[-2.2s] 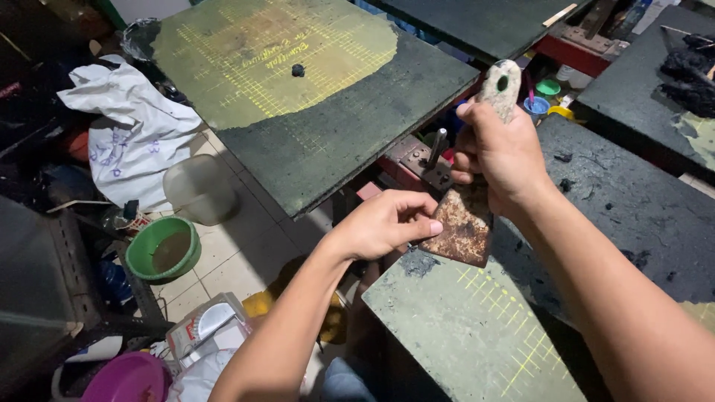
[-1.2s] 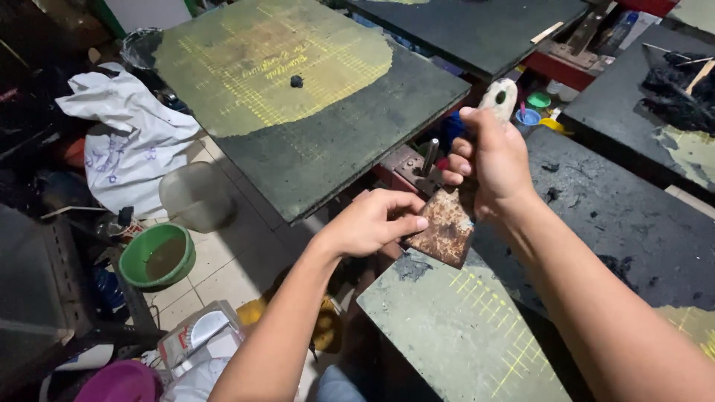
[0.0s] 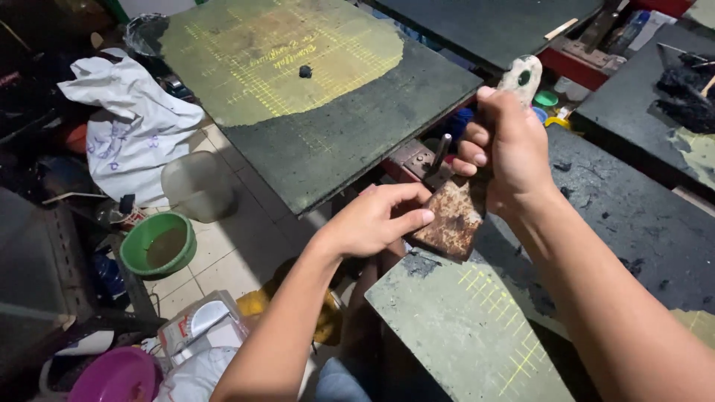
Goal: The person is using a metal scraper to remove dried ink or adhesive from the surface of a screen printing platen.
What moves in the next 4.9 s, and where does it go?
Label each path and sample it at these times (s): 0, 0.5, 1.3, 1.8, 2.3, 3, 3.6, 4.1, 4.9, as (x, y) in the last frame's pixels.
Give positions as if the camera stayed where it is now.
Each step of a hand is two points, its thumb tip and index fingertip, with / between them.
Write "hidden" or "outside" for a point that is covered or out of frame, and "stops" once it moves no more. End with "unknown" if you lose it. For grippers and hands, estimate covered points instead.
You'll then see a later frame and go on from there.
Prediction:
rusty metal scraper with white handle: (465, 194) (455, 204) (466, 200) (458, 206) (451, 196) (449, 201) (448, 204) (464, 194) (446, 195)
left hand: (430, 221)/(434, 221) (420, 229)/(423, 230) (433, 223)/(435, 223) (424, 226)/(421, 230) (417, 221)/(414, 223) (415, 226)/(409, 230) (413, 228)/(410, 232) (430, 220)/(431, 221) (411, 220)/(408, 221)
right hand: (477, 87)/(491, 119) (452, 110)/(465, 123) (481, 104)/(494, 121) (460, 115)/(471, 124) (451, 109)/(464, 117) (445, 112)/(457, 122) (444, 117)/(456, 125) (474, 102)/(483, 111) (446, 110)/(457, 115)

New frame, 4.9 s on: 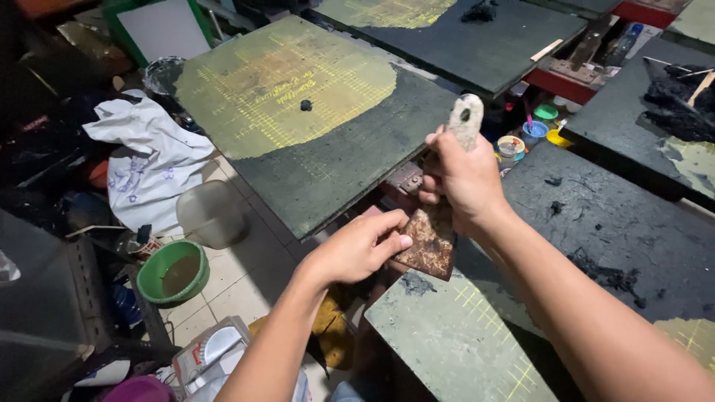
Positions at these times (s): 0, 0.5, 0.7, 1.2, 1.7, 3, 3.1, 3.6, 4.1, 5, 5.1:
rusty metal scraper with white handle: (435, 218) (431, 231) (438, 219) (428, 226) (435, 214) (434, 211) (437, 226) (479, 359) (476, 363) (474, 339) (473, 335)
left hand: (405, 242)/(402, 243) (399, 252)/(399, 253) (406, 243)/(407, 245) (396, 248)/(396, 250) (402, 233)/(405, 232) (382, 217)/(390, 227) (387, 227)/(395, 236) (429, 282)/(438, 273) (435, 291)/(424, 290) (429, 283)/(418, 285) (426, 283)/(415, 285)
right hand: (427, 140)/(438, 145) (416, 150)/(428, 155) (434, 134)/(445, 143) (413, 147)/(429, 156) (448, 124)/(455, 132) (569, 54)/(559, 19) (508, 154)/(496, 77) outside/(492, 339) outside/(496, 364) outside/(494, 333) outside/(491, 333)

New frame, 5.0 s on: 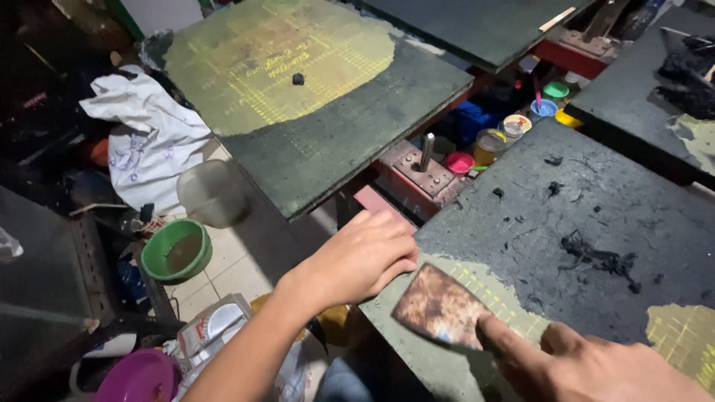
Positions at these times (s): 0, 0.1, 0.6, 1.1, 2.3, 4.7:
rusty metal scraper with white handle: (460, 318) (459, 315) (455, 299) (437, 268) (457, 284) (476, 275)
left hand: (415, 262)/(405, 264) (412, 262)/(402, 264) (407, 262)/(398, 268) (382, 227)/(385, 235) (334, 195)/(311, 171) (485, 316)/(499, 295)
right hand: (497, 394)/(481, 313) (489, 400)/(478, 313) (495, 381)/(477, 294) (484, 334)/(464, 292) outside/(474, 293) unknown

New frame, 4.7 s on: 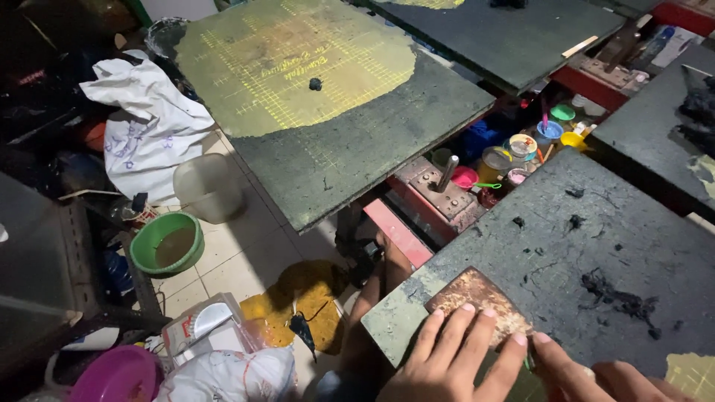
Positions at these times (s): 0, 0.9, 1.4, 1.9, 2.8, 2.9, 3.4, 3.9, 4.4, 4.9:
rusty metal scraper with white handle: (498, 314) (485, 304) (478, 310) (471, 316) (469, 321) (469, 329) (467, 329) (462, 323) (461, 328) (460, 333)
left hand: (507, 359)/(522, 337) (503, 328)/(503, 325) (498, 337)/(496, 327) (497, 354)/(491, 337) (479, 375)/(491, 346) (483, 375)/(493, 347) (474, 375)/(488, 347) (477, 376)/(480, 347) (484, 386)/(480, 354) (480, 387)/(481, 359)

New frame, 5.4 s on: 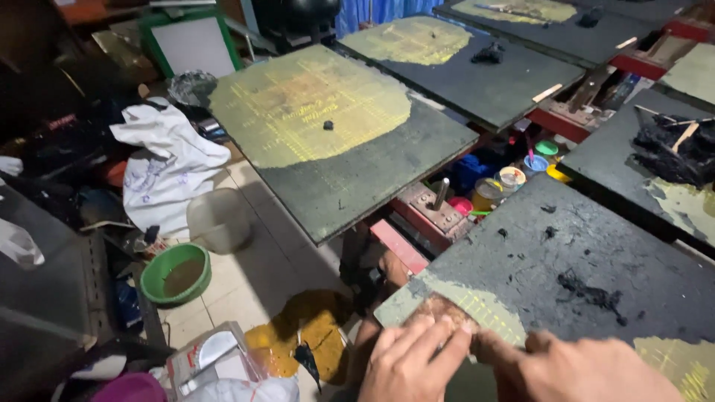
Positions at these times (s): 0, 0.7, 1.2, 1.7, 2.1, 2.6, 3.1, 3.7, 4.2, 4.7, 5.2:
rusty metal scraper with white handle: (450, 315) (451, 311) (448, 313) (463, 299) (456, 307) (456, 309) (455, 308) (448, 306) (450, 308) (449, 308) (447, 298)
left hand: (463, 355)/(467, 328) (470, 355)/(468, 326) (456, 355)/(463, 325) (470, 335)/(480, 314) (469, 338)/(470, 328) (471, 343)/(471, 326) (462, 342)/(468, 325) (457, 347)/(464, 325) (457, 352)/(466, 327) (450, 346)/(465, 321) (450, 343)/(463, 321)
right hand: (488, 389)/(481, 339) (497, 401)/(484, 346) (484, 365)/(475, 335) (501, 366)/(487, 317) (488, 390)/(480, 329) (490, 378)/(488, 345) (481, 400)/(477, 333) (490, 391)/(480, 334) (478, 383)/(475, 333) (483, 362)/(483, 337) (485, 362)/(487, 344)

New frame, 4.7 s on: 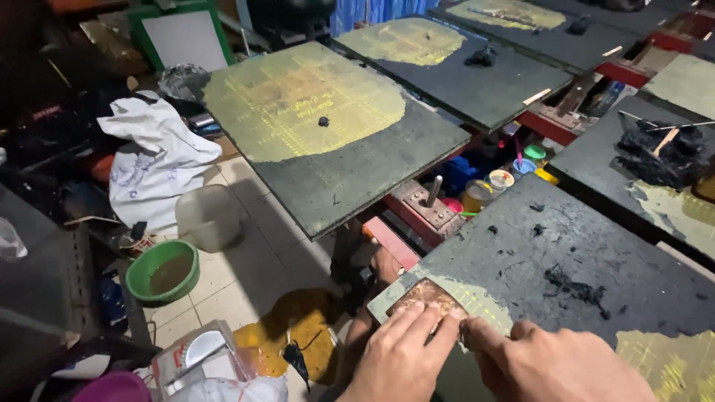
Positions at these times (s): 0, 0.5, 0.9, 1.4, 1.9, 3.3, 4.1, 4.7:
rusty metal scraper with white handle: (442, 301) (441, 292) (446, 301) (443, 298) (444, 293) (466, 290) stops
left hand: (443, 339)/(457, 314) (443, 336)/(455, 313) (448, 343)/(458, 317) (445, 342)/(457, 317) (441, 329)/(457, 308) (482, 376)/(487, 308) (487, 354)/(488, 305) (474, 370)/(485, 306)
right hand: (475, 354)/(475, 330) (477, 354)/(479, 336) (475, 373)/(482, 343) (477, 358)/(491, 346) (487, 345)/(482, 323) (527, 392)/(503, 330) (538, 363)/(530, 328) (537, 396)/(516, 328)

